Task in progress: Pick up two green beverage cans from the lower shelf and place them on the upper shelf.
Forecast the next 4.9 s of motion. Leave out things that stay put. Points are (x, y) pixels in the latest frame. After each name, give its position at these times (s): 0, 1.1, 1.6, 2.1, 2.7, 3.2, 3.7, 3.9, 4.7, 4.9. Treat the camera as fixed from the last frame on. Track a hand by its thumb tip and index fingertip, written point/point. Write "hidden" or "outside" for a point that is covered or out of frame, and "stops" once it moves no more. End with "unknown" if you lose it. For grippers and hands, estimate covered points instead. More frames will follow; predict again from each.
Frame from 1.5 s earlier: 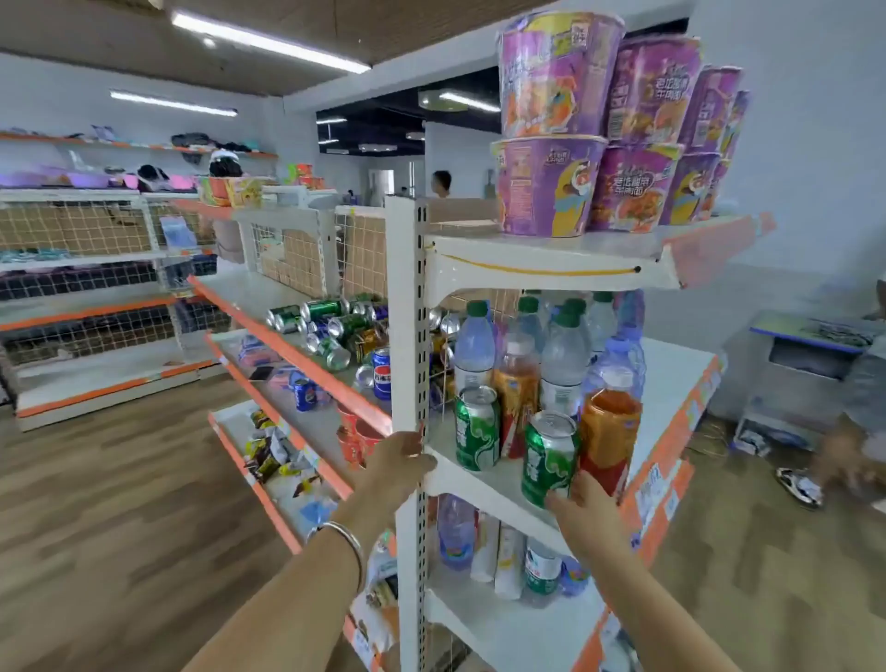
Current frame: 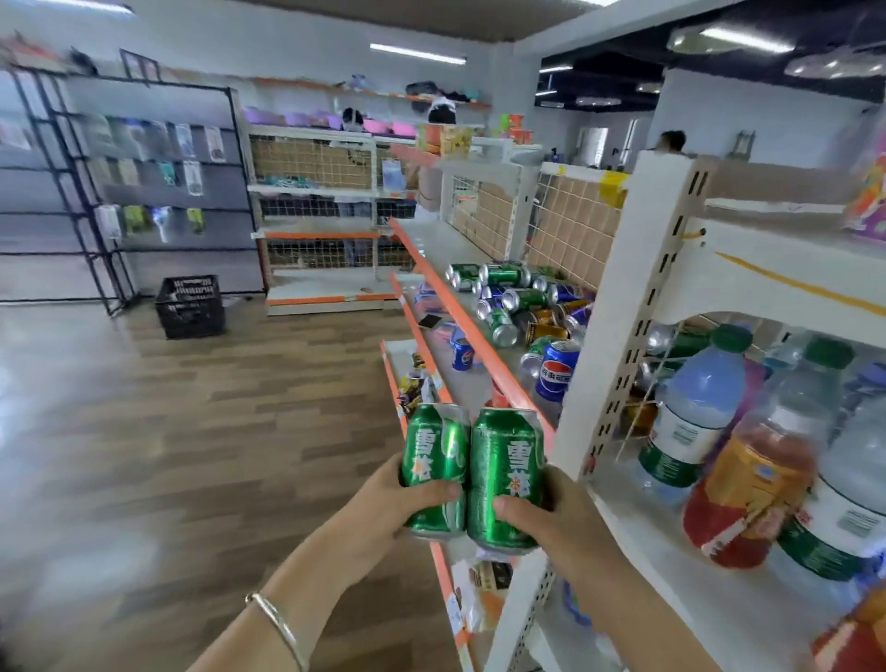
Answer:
green Sprite can: (435, 470) (358, 267) (368, 245) (344, 223) (365, 208) (386, 199) (406, 207) (408, 208) (431, 210) (435, 208)
green Sprite can: (505, 478) (389, 264) (391, 236) (358, 210) (381, 207) (400, 205) (415, 212) (416, 216) (439, 217) (444, 216)
left hand: (467, 503)/(457, 463) (369, 269)/(367, 270) (375, 245)/(373, 246) (350, 219)/(351, 223) (368, 204)/(371, 212) (388, 196)/(392, 205) (406, 210)/(412, 210) (406, 213)/(414, 210) (428, 218)/(433, 213) (434, 216)/(436, 211)
right hand: (492, 513)/(491, 471) (379, 273)/(385, 266) (381, 243)/(388, 239) (349, 211)/(357, 216) (372, 210)/(380, 209) (393, 207)/(400, 206) (405, 214)/(420, 214) (408, 222)/(421, 216) (431, 223)/(443, 217) (436, 222)/(446, 217)

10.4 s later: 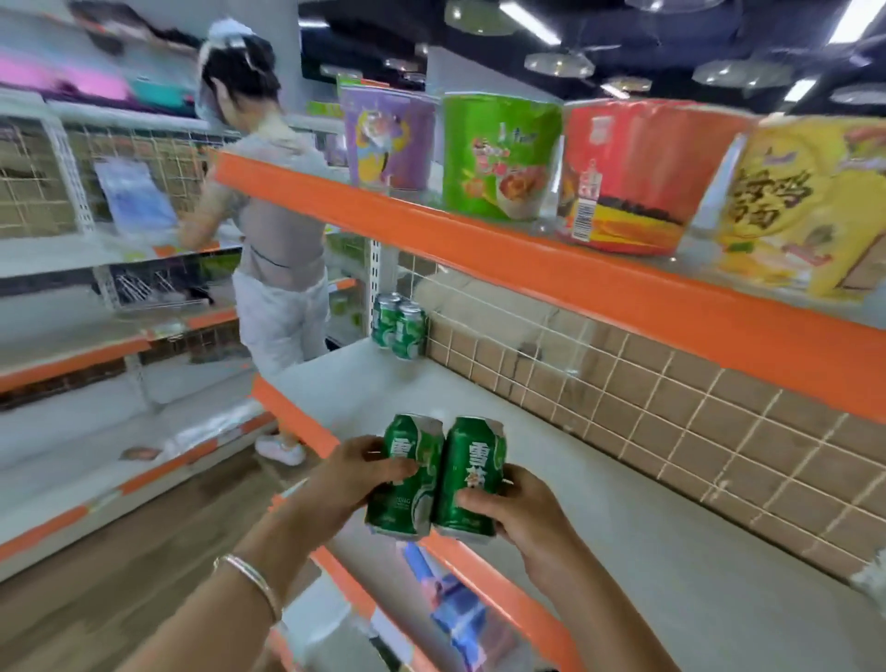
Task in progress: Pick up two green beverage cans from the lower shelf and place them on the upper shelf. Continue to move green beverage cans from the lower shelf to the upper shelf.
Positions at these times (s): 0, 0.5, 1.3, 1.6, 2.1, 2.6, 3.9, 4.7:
green Sprite can: (406, 475) (312, 395) (344, 339) (357, 332) (368, 328) (367, 325) hidden hidden
green Sprite can: (469, 478) (363, 393) (381, 350) (382, 338) (390, 338) (392, 340) hidden hidden
left hand: (416, 472)/(418, 459) (317, 392)/(327, 381) (345, 347)/(352, 323) (355, 345)/(363, 315) (365, 347)/(372, 320) (362, 350)/(365, 330) (648, 645)/(663, 593) outside
right hand: (458, 507)/(467, 480) (353, 413)/(368, 390) (362, 369)/(393, 348) (362, 356)/(392, 335) (372, 354)/(401, 335) (377, 355)/(405, 340) (656, 611)/(674, 631) outside

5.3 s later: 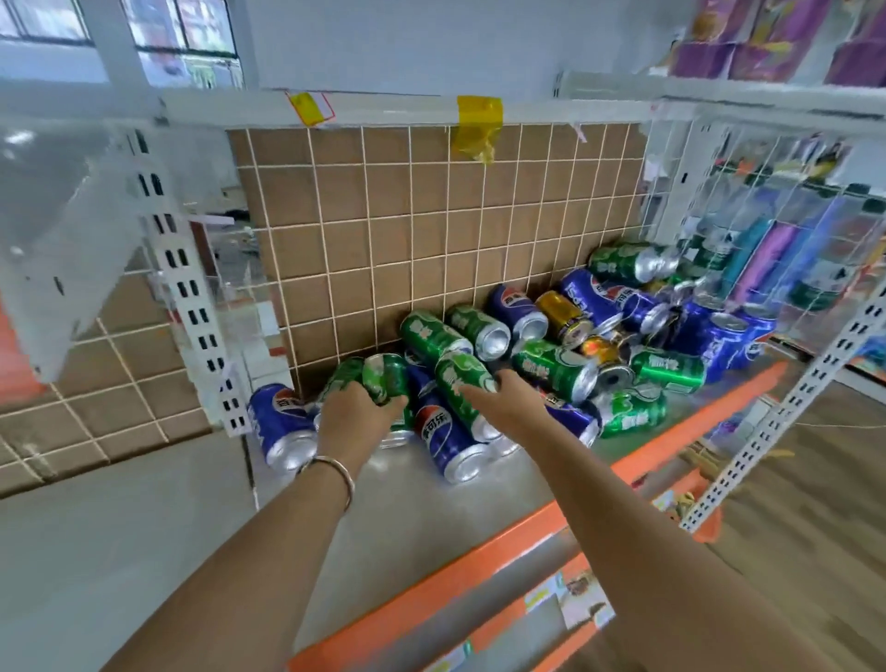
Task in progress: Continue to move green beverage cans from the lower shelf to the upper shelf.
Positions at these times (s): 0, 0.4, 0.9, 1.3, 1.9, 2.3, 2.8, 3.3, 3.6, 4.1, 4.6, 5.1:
green Sprite can: (388, 395) (393, 408) (399, 441) (398, 441) (371, 449) (107, 639) hidden hidden hidden hidden hidden hidden
green Sprite can: (468, 389) (472, 393) (473, 394) (474, 394) (423, 402) (193, 553) hidden hidden hidden hidden hidden hidden
left hand: (411, 394)/(377, 398) (399, 400)/(371, 401) (412, 407)/(394, 429) (405, 423)/(388, 441) (376, 463)/(378, 450) (129, 646)/(142, 637) unknown
right hand: (458, 387)/(487, 384) (447, 397)/(476, 392) (450, 396)/(479, 396) (453, 374)/(474, 393) (416, 392)/(411, 399) (189, 538)/(188, 542) unknown

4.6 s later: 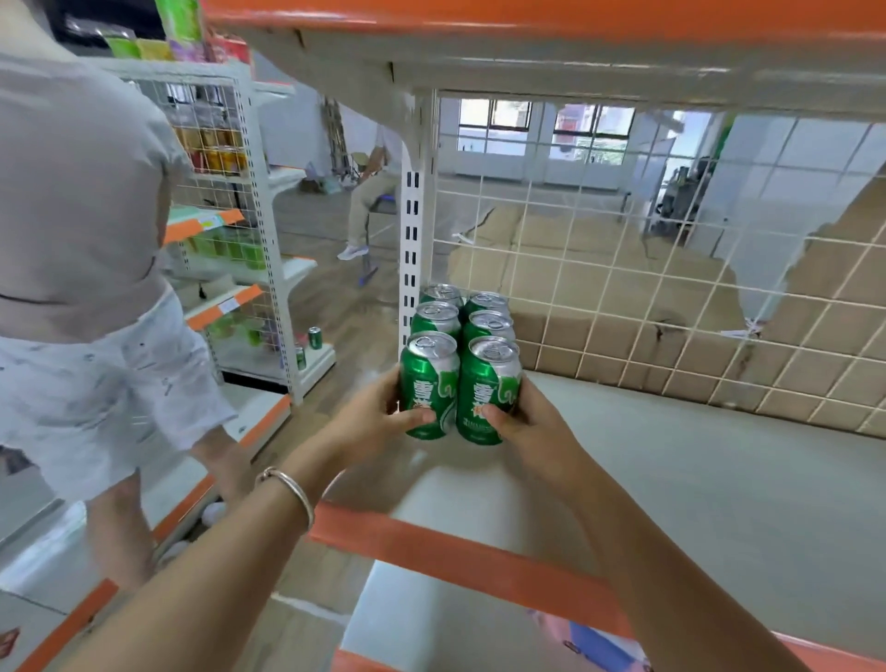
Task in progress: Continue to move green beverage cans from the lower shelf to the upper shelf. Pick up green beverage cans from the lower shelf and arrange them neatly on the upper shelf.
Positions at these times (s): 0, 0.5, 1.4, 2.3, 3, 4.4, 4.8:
left hand: (433, 421)/(437, 376) (422, 405)/(419, 364) (847, 535)/(760, 448) unknown
right hand: (479, 410)/(486, 368) (470, 407)/(495, 356) (824, 517)/(842, 494) unknown

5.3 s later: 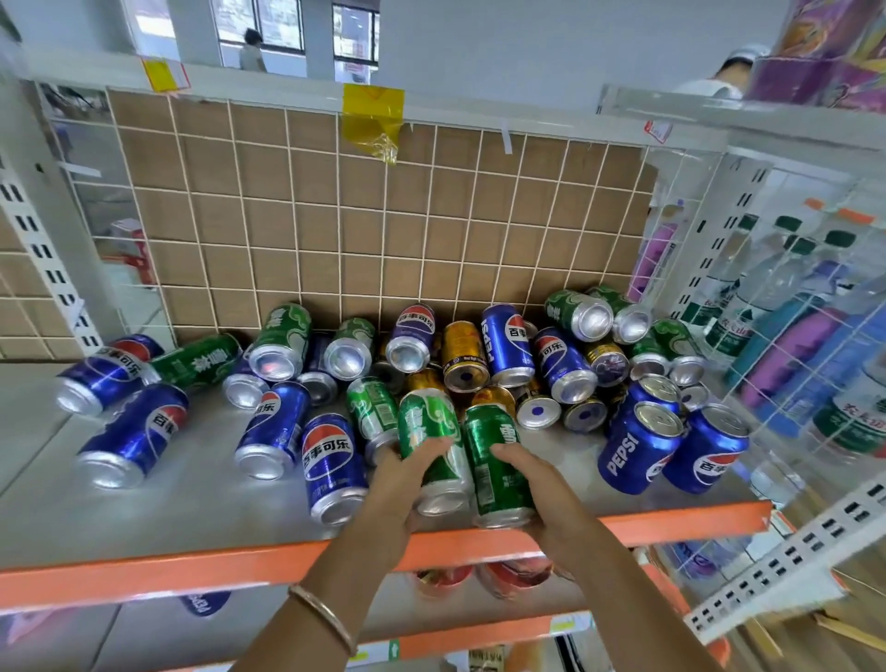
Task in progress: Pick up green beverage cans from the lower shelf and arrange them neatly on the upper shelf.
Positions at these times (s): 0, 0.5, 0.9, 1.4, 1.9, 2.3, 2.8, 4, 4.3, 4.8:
green Sprite can: (433, 450) (216, 490) outside hidden hidden hidden outside outside outside outside
green Sprite can: (497, 464) (321, 468) outside outside outside outside outside outside outside outside
left hand: (453, 435)/(436, 435) (201, 490)/(247, 478) outside unknown
right hand: (487, 452)/(477, 451) (292, 480)/(298, 466) outside unknown

